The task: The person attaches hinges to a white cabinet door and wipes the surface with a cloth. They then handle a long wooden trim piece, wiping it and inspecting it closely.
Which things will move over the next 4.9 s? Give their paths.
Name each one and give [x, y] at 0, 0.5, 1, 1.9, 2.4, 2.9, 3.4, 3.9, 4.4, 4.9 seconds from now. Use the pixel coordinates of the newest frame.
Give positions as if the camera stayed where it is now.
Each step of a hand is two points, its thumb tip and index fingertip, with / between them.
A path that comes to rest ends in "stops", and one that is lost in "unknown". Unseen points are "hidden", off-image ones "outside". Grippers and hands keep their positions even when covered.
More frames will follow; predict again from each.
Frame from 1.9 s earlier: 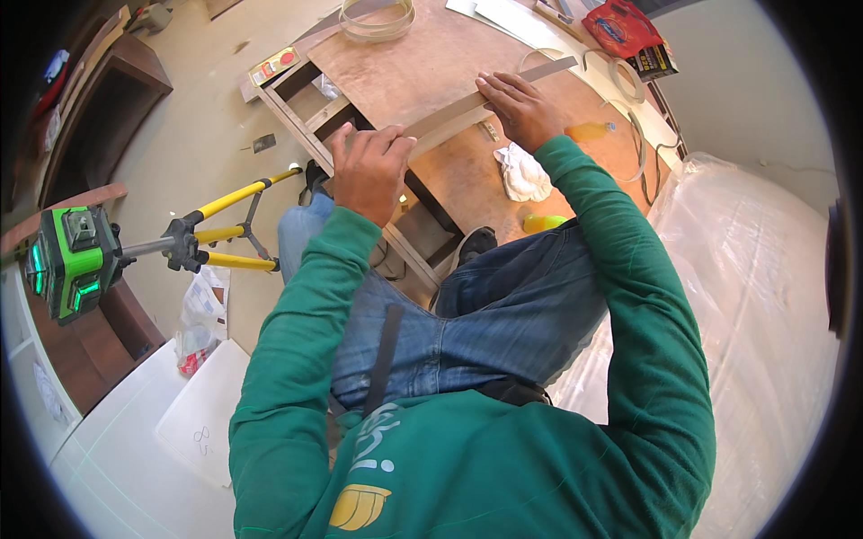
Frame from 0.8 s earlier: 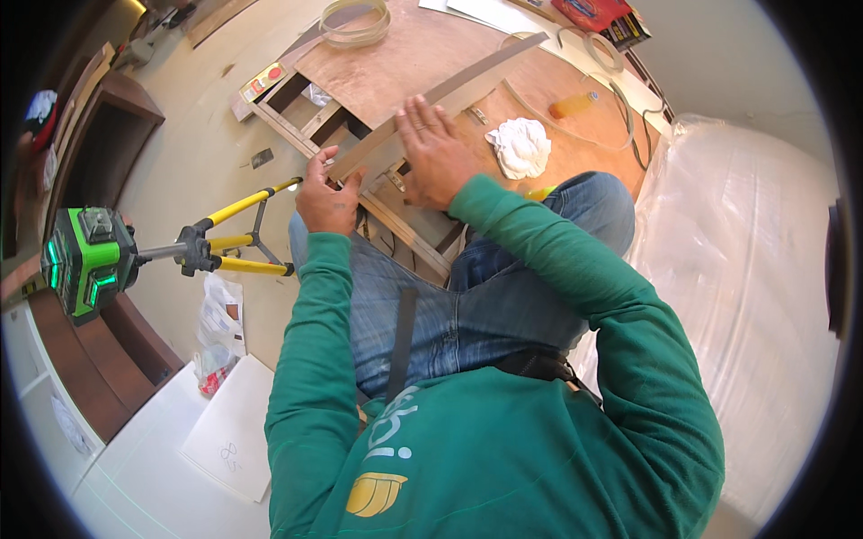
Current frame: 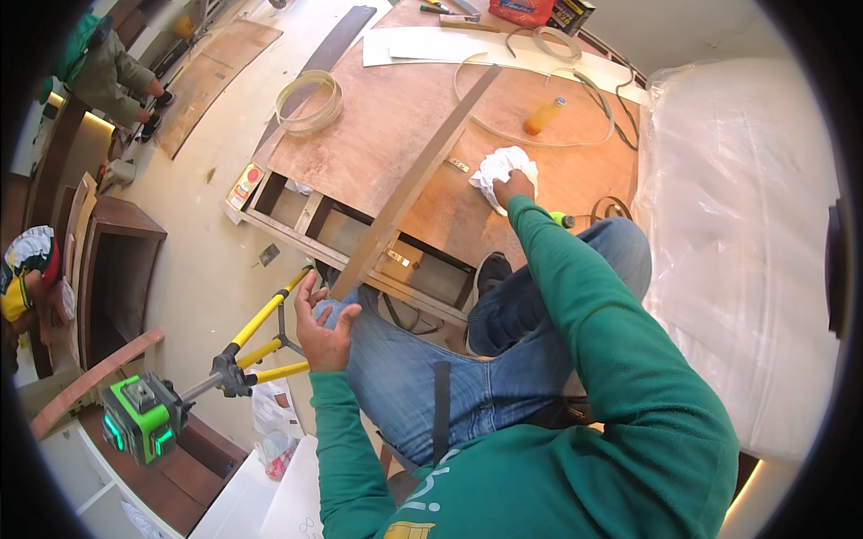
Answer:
long wooden panel with hinges: [415, 182] [427, 159] [424, 158] [418, 174] [426, 147] [388, 189] [421, 168] [402, 157] [416, 180] [407, 161]
white cloth: [502, 172] [501, 161] [501, 161] [520, 141] [368, 224] [408, 125] [512, 92] [384, 219] [451, 120] [389, 228]
left hand: [360, 300]/[311, 273] [371, 271]/[372, 233] [363, 265]/[369, 230] [365, 274]/[347, 258] [355, 262]/[350, 252] [355, 272]/[347, 268] [376, 268]/[358, 238] [368, 276]/[363, 253] [384, 279]/[379, 238] [376, 276]/[372, 252]
right hand: [498, 175]/[508, 174] [421, 153]/[469, 126] [479, 77]/[511, 78] [522, 151]/[527, 158] [340, 267]/[332, 224] [406, 160]/[392, 124] [504, 58]/[527, 70] [379, 225]/[390, 179] [450, 107]/[483, 81] [383, 231]/[399, 207]

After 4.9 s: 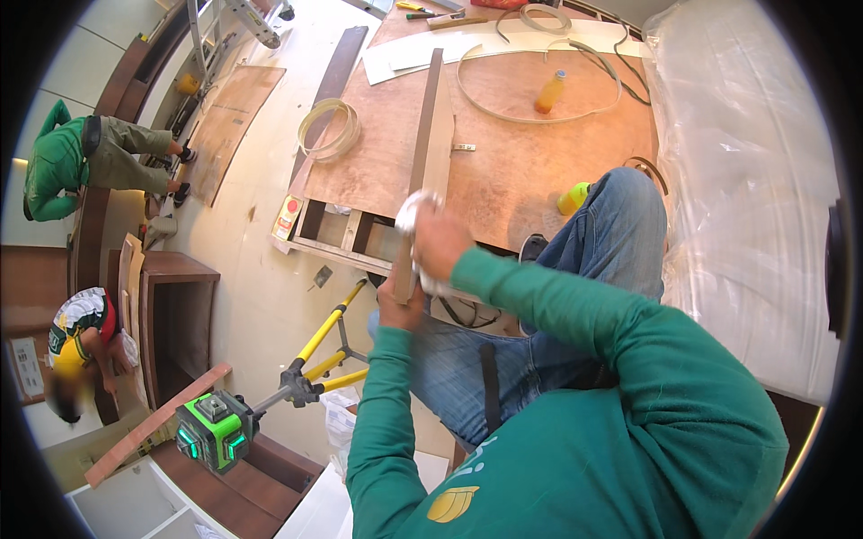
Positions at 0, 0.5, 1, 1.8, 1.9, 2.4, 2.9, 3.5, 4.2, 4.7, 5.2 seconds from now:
long wooden panel with hinges: [427, 168] [435, 180] [436, 177] [449, 178] [450, 177] [454, 167] [452, 169] [446, 164] [434, 183] stops
white cloth: [421, 232] [452, 140] [442, 125] [515, 174] stops
left hand: [421, 279]/[413, 258] [426, 283]/[412, 248] [432, 283]/[416, 251] [430, 278]/[422, 274] [431, 278]/[423, 274] [431, 279]/[424, 276] [433, 278]/[424, 275] [435, 280]/[423, 271] [455, 301]/[389, 265] [268, 362]/[272, 236] [235, 389]/[213, 278]
right hand: [419, 236]/[429, 212] [439, 114]/[445, 111] [432, 113]/[444, 101] [438, 161]/[439, 167] [438, 161]/[441, 167] [436, 142]/[440, 149] [456, 133]/[450, 141] [483, 204]/[493, 218] [513, 149]/[490, 173] [449, 341]/[404, 268] [337, 451]/[286, 314]

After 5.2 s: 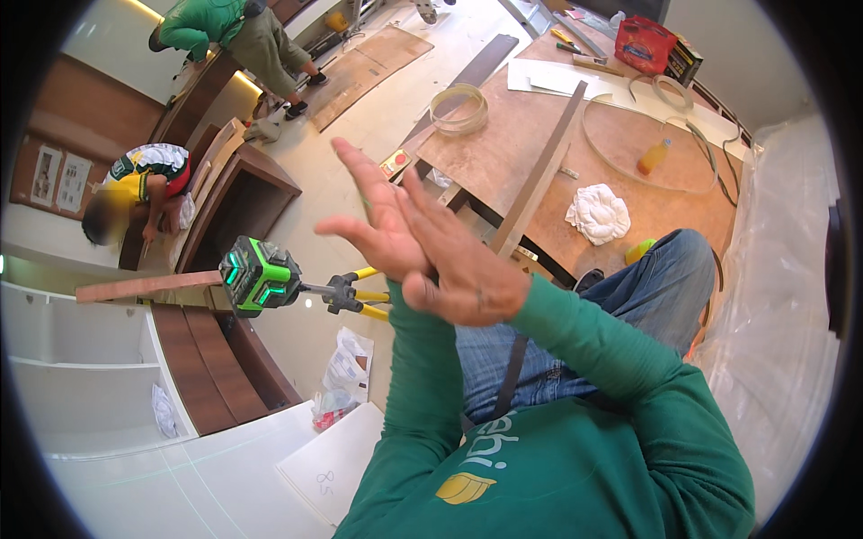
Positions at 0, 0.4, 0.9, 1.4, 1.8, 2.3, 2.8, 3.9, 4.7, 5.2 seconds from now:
long wooden panel with hinges: [539, 175] [539, 175] [539, 175] [539, 175] [539, 175] [539, 175] [539, 175] [539, 175] [522, 200] [516, 206]
left hand: [315, 236]/[352, 145] [318, 219]/[394, 111] [343, 228]/[402, 166] [427, 165]/[402, 152] [378, 169]/[398, 171] [476, 165]/[466, 158] [347, 195]/[363, 203] [437, 265]/[426, 236] [504, 256]/[497, 243] [504, 256]/[494, 241]
right hand: [402, 288]/[403, 192] [388, 290]/[425, 183] [523, 76]/[429, 119] [510, 99]/[406, 149] [523, 110]/[406, 155] [497, 132]/[429, 162] [544, 132]/[463, 156] [491, 179]/[505, 122] [511, 212]/[514, 158] [498, 238]/[500, 189]

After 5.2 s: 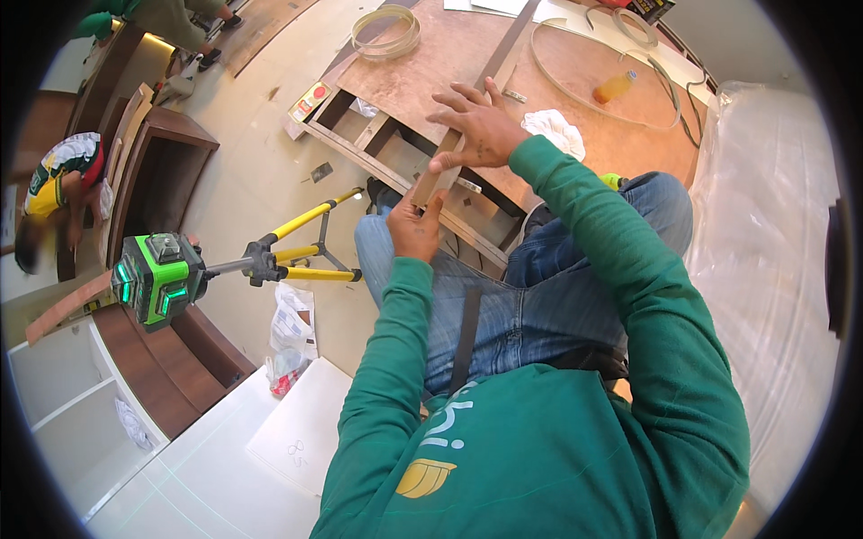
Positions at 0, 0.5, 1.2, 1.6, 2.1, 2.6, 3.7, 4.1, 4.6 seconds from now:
long wooden panel with hinges: [456, 135] [458, 132] [465, 133] [460, 131] [494, 107] [478, 98] [513, 81] [507, 96] [515, 75]
left hand: [444, 194]/[431, 176] [443, 191]/[431, 176] [437, 187]/[429, 177] [437, 188]/[427, 177] [429, 197]/[431, 184] [445, 196]/[430, 174] [444, 209]/[433, 185] [442, 203]/[436, 194] [438, 203]/[431, 194]
right hand: [437, 174]/[436, 116] [442, 169]/[437, 122] [440, 117]/[435, 99] [446, 105]/[440, 90] [419, 218]/[391, 174] [530, 57]/[556, 52] [453, 107]/[498, 93] [471, 42]/[518, 45] [433, 123]/[486, 93]

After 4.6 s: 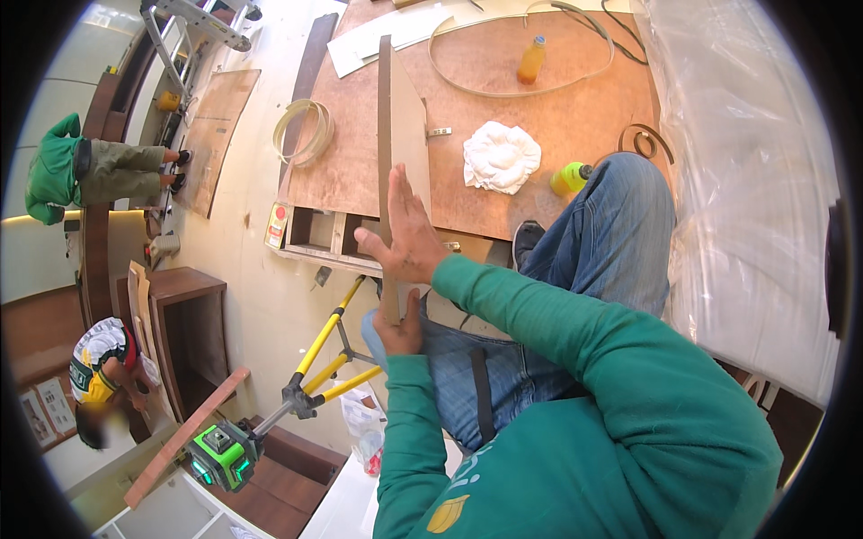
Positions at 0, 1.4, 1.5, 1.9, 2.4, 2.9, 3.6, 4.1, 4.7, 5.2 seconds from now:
long wooden panel with hinges: [401, 162] [412, 171] [412, 172] [410, 173] [412, 170] [409, 177] [406, 180] [411, 176] stops
right hand: [364, 237]/[400, 172] [406, 44]/[421, 55] [402, 44]/[420, 47] [417, 45]/[432, 63] [427, 44]/[431, 52] [404, 57]/[414, 66] [435, 53]/[436, 63] [384, 95]/[425, 87] [405, 76]/[422, 79] [406, 75]/[421, 77]

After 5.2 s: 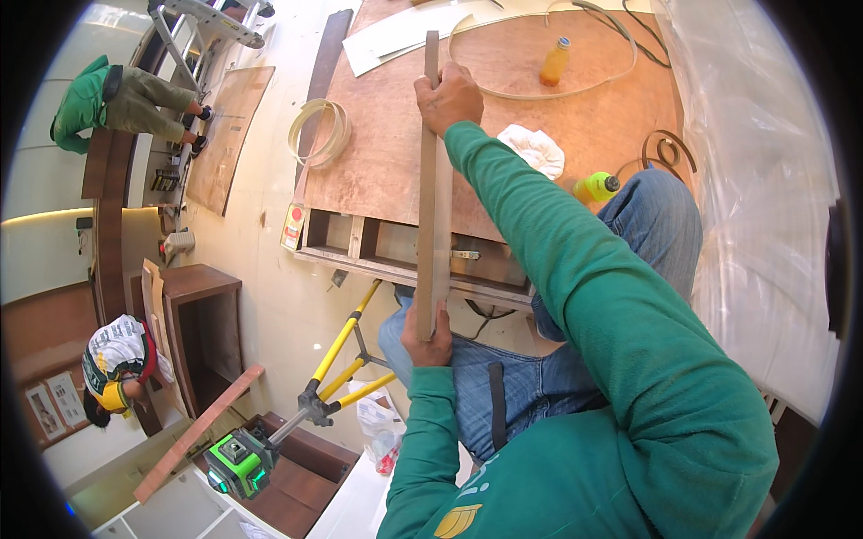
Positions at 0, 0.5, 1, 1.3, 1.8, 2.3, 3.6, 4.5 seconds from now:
long wooden panel with hinges: [433, 186] [431, 185] [437, 182] [439, 180] [429, 126] [429, 114] [429, 105] [419, 173]
left hand: [442, 309]/[426, 294] [396, 325]/[384, 294] [430, 135]/[414, 123] [423, 132]/[405, 123] [430, 131]/[415, 124] [432, 129]/[420, 127] [429, 108]/[416, 112] [417, 187]/[394, 183]
right hand: [425, 80]/[440, 81] [411, 87]/[440, 89] [459, 101]/[462, 110] [440, 100]/[435, 101] [439, 96]/[408, 58] [429, 72]/[419, 76] [427, 86]/[415, 85] [420, 113]/[397, 110]

